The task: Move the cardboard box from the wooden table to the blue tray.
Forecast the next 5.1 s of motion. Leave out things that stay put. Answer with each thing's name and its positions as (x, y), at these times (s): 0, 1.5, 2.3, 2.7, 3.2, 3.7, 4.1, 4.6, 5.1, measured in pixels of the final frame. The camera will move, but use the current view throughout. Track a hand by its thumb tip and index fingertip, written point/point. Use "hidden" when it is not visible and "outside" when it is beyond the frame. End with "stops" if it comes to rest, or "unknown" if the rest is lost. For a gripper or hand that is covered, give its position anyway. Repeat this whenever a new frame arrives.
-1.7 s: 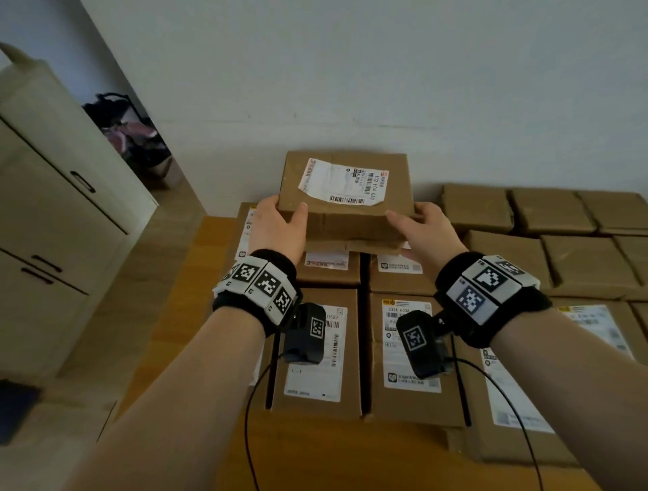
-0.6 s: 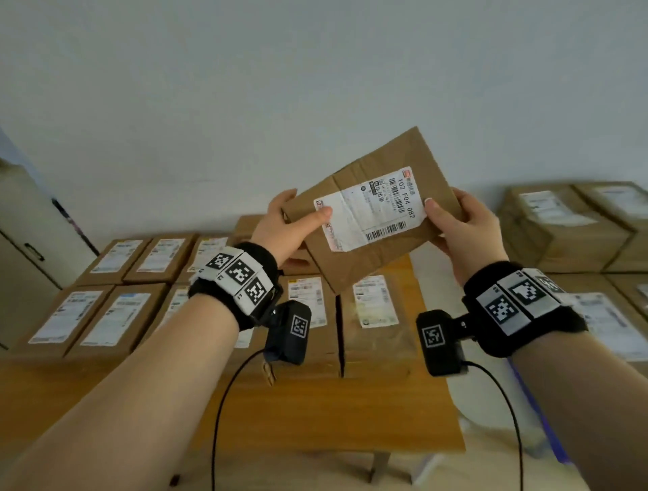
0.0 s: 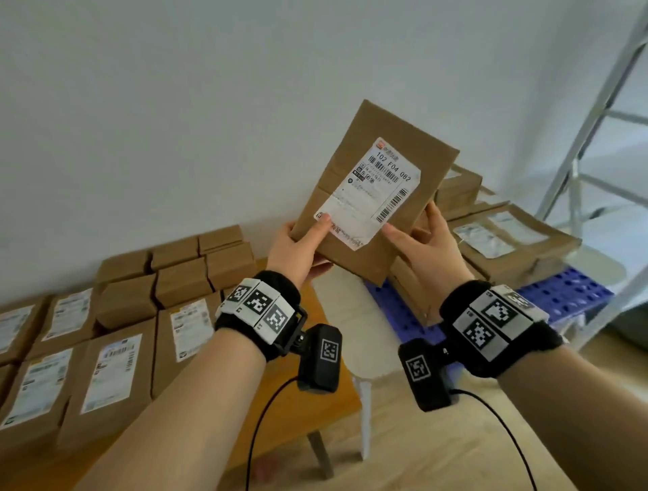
cardboard box with red-logo label: (375, 192) (480, 169) (463, 179) (467, 176) (469, 177) (470, 175) (471, 174) (474, 170) (474, 170)
left hand: (330, 217)/(317, 223) (476, 164)/(462, 163) (472, 176)/(456, 172) (474, 177)/(456, 172) (474, 178)/(455, 171) (473, 178)/(455, 171) (474, 179)/(455, 172) (472, 166)/(456, 159) (448, 173)/(432, 165)
right hand: (384, 225)/(415, 195) (515, 153)/(515, 156) (500, 161)/(501, 164) (491, 170)/(488, 163) (497, 177)/(493, 166) (489, 180)/(484, 166) (484, 183)/(478, 170) (485, 178)/(478, 157) (465, 176)/(451, 159)

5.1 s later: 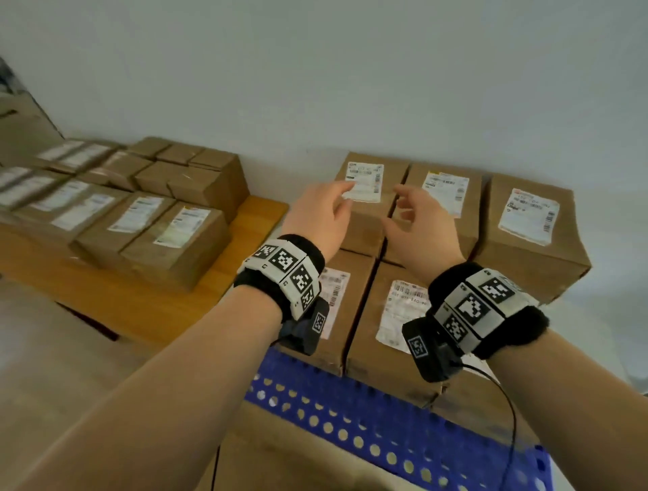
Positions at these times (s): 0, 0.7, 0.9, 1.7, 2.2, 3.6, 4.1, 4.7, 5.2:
taped cardboard box with yellowish label: (180, 241) (180, 241) (180, 241) (186, 240) (160, 238) (327, 271) (321, 263) stops
left hand: (350, 195)/(353, 176) (54, 225)/(69, 206) (85, 221)/(98, 207) (149, 234)/(155, 230) (116, 234)/(133, 217) (283, 280)/(295, 251) (291, 310)/(288, 252) (286, 286)/(289, 249) (285, 285)/(289, 250)
right hand: (384, 214)/(393, 181) (115, 227)/(135, 202) (146, 222)/(166, 203) (189, 251)/(206, 257) (161, 245)/(183, 246) (339, 294)/(369, 281) (305, 294)/(353, 271) (333, 291)/(364, 276) (334, 292)/(360, 275)

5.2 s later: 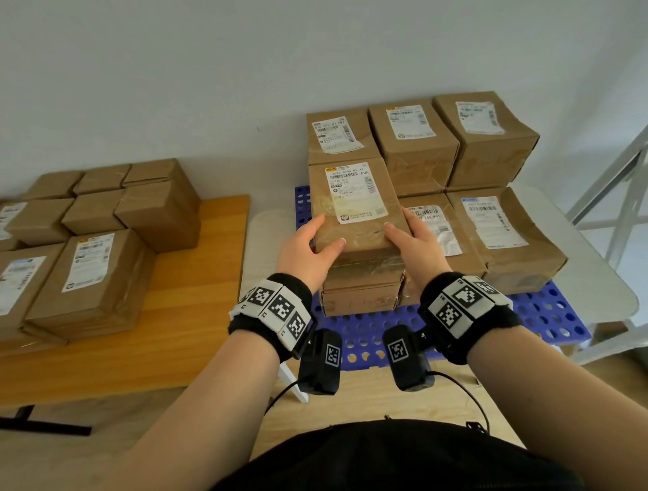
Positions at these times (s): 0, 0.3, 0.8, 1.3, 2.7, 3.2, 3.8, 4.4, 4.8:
taped cardboard box with yellowish label: (355, 208) (354, 209) (356, 207) (352, 208) hidden hidden (342, 204) stops
cardboard box with yellow-logo A130 label: (89, 277) (89, 277) (89, 277) (89, 277) (89, 277) (90, 272) (94, 301) (142, 244) (414, 183)
left hand: (342, 237)/(322, 209) (339, 238)/(319, 212) (341, 236)/(320, 209) (337, 233)/(320, 208) outside (29, 283)/(36, 272) (34, 329)/(41, 304) (77, 304)/(82, 255) (350, 259)/(337, 197)
right hand: (384, 225)/(392, 206) (380, 226)/(388, 207) (382, 222)/(394, 205) (389, 205)/(408, 189) (66, 273)/(83, 264) (92, 285)/(131, 280) (95, 324)/(126, 316) (154, 303)/(192, 272) (445, 253)/(465, 217)

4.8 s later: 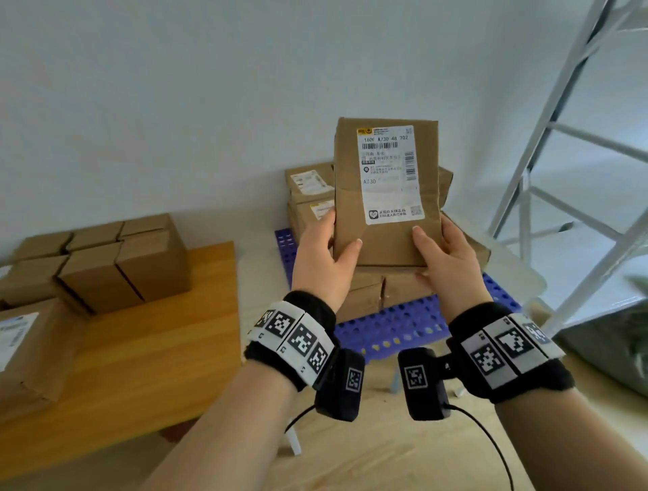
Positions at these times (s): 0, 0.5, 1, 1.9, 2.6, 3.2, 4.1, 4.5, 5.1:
cardboard box with yellow-logo A130 label: (388, 190) (423, 176) (408, 203) (397, 216) (399, 212) (398, 205) stops
left hand: (359, 238)/(343, 203) (386, 192)/(382, 184) (375, 210)/(372, 206) (375, 223)/(365, 217) (379, 227)/(367, 221) (384, 224)/(376, 215) (82, 333)/(82, 309) outside outside
right hand: (414, 228)/(420, 208) (455, 188)/(454, 185) (438, 199)/(435, 201) (429, 215)/(422, 218) (412, 218)/(415, 203) (413, 217)/(409, 207) (154, 311)/(144, 299) (32, 348)/(33, 334) outside/(31, 337)

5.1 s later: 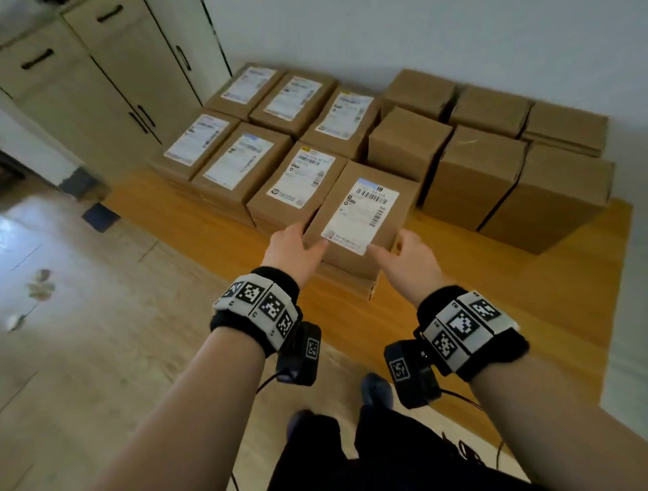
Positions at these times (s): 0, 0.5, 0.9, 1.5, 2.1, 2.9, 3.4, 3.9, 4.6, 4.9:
cardboard box with blue-striped label: (360, 223) (376, 242) (477, 260) hidden hidden hidden hidden hidden hidden hidden
left hand: (325, 237)/(303, 221) (330, 248)/(325, 241) (417, 284)/(411, 238) unknown
right hand: (369, 241)/(392, 230) (363, 255)/(395, 249) (469, 310)/(559, 303) unknown

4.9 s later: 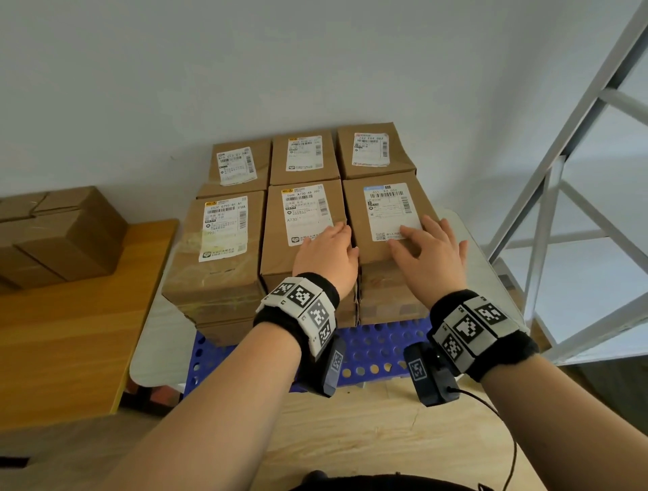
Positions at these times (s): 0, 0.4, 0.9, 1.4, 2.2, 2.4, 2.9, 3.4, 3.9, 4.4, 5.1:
left hand: (355, 243)/(349, 221) (337, 232)/(338, 213) (348, 245)/(347, 231) (284, 223)/(290, 200) outside outside outside outside outside outside outside
right hand: (391, 238)/(399, 224) (387, 235)/(386, 223) (386, 245)/(383, 233) (325, 224)/(319, 215) outside outside outside outside outside outside outside

